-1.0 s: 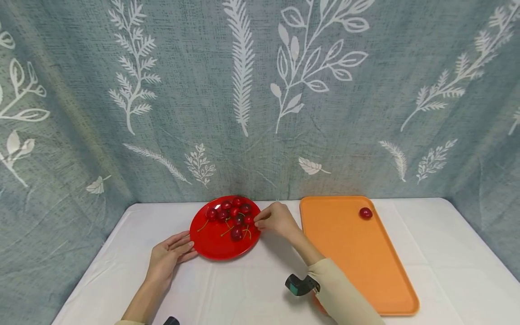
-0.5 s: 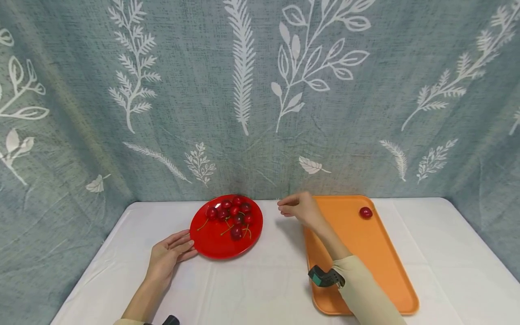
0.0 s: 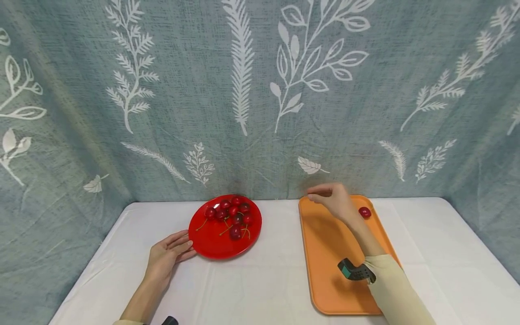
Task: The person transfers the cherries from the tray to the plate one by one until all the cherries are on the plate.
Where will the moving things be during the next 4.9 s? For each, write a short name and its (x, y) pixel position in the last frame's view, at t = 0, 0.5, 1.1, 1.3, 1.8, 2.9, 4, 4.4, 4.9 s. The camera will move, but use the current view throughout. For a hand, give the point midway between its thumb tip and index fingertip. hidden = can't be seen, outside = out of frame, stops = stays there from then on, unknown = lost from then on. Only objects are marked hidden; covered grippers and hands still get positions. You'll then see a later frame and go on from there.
dark red cherry: (365, 212) (365, 212) (365, 212) (364, 213) (365, 208) (331, 200) (263, 211) (255, 211) (255, 213)
right hand: (296, 193) (341, 199) (359, 208) (357, 209) (358, 205) (325, 203) (256, 217) (248, 216) (248, 217)

